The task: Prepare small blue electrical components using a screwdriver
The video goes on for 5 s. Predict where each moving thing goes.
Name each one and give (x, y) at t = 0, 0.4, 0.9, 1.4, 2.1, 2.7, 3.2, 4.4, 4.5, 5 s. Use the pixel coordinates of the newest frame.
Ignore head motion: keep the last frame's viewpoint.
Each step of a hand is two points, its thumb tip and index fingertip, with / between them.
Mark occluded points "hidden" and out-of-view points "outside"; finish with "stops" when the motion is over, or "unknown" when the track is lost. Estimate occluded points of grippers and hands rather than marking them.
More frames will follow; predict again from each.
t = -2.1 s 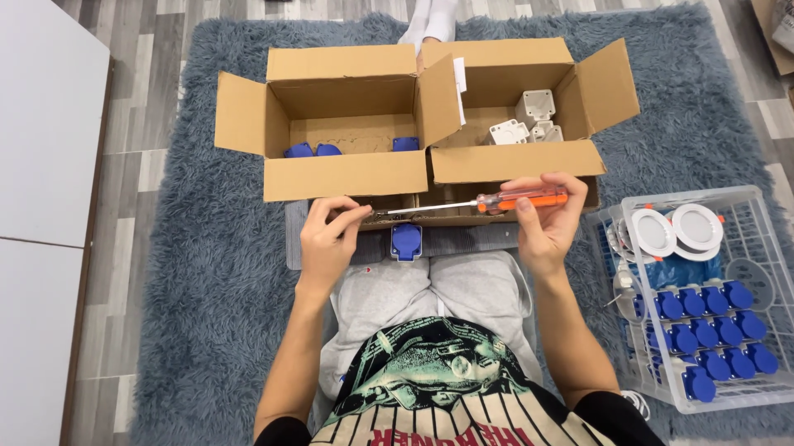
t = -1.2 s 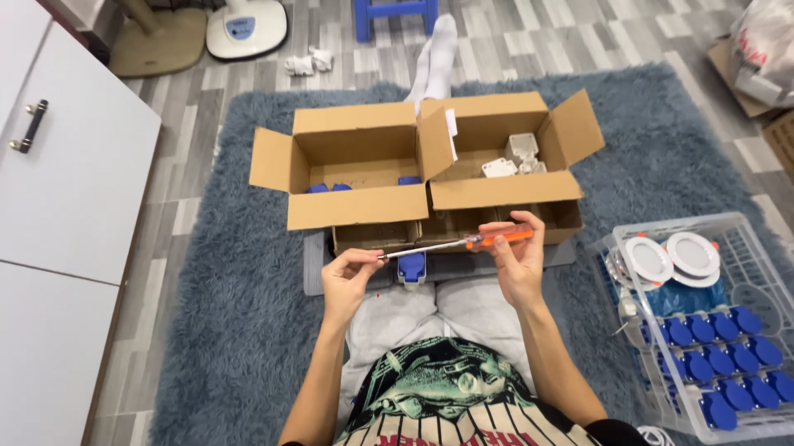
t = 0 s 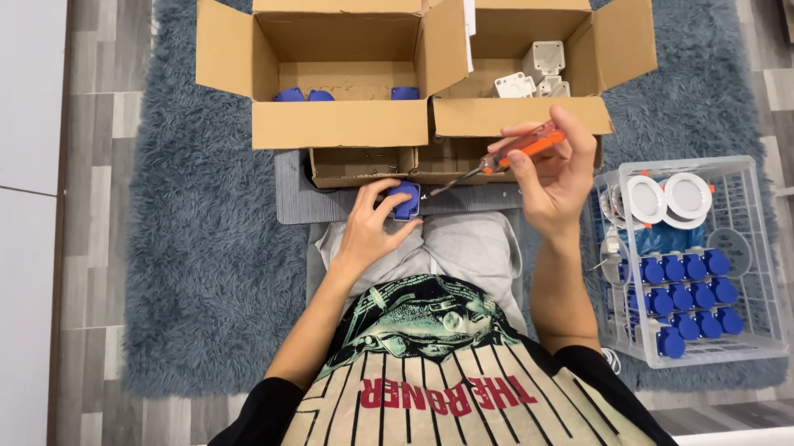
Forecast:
orange-handled screwdriver: (494, 161) (482, 156) (446, 149) (442, 146) (434, 154) (432, 148) (430, 151) (436, 148) (436, 153) (442, 151)
right hand: (514, 151)/(560, 105) (492, 146)/(527, 98) (452, 153)/(450, 97) (425, 153)/(419, 99) (443, 156)/(410, 106) (421, 157)/(408, 105) (405, 149)/(409, 104) (413, 148)/(416, 106) (408, 147)/(416, 103) (421, 152)/(421, 111)

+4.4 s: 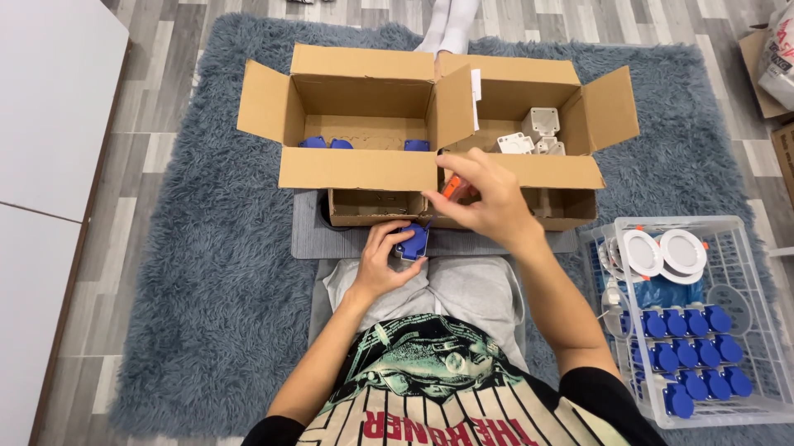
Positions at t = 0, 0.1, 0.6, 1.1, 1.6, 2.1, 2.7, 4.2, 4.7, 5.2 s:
orange-handled screwdriver: (450, 193) (450, 197) (455, 196) (449, 196) (449, 199) (450, 198) (459, 192) (485, 220) (506, 220) (510, 219)
left hand: (424, 256)/(414, 232) (424, 256)/(414, 232) (423, 256)/(414, 231) (423, 256)/(414, 232) (423, 257)/(414, 232) (424, 258)/(414, 232) (423, 263)/(415, 229) (385, 236)/(386, 215) (375, 213)/(391, 206) (393, 217)/(395, 216)
right hand: (429, 192)/(435, 157) (425, 192)/(436, 154) (436, 197)/(440, 162) (447, 209)/(438, 169) (452, 208)/(437, 169) (435, 202)/(441, 156) (467, 192)/(493, 162) (522, 220)/(545, 201) (549, 221)/(573, 204) (560, 219)/(582, 204)

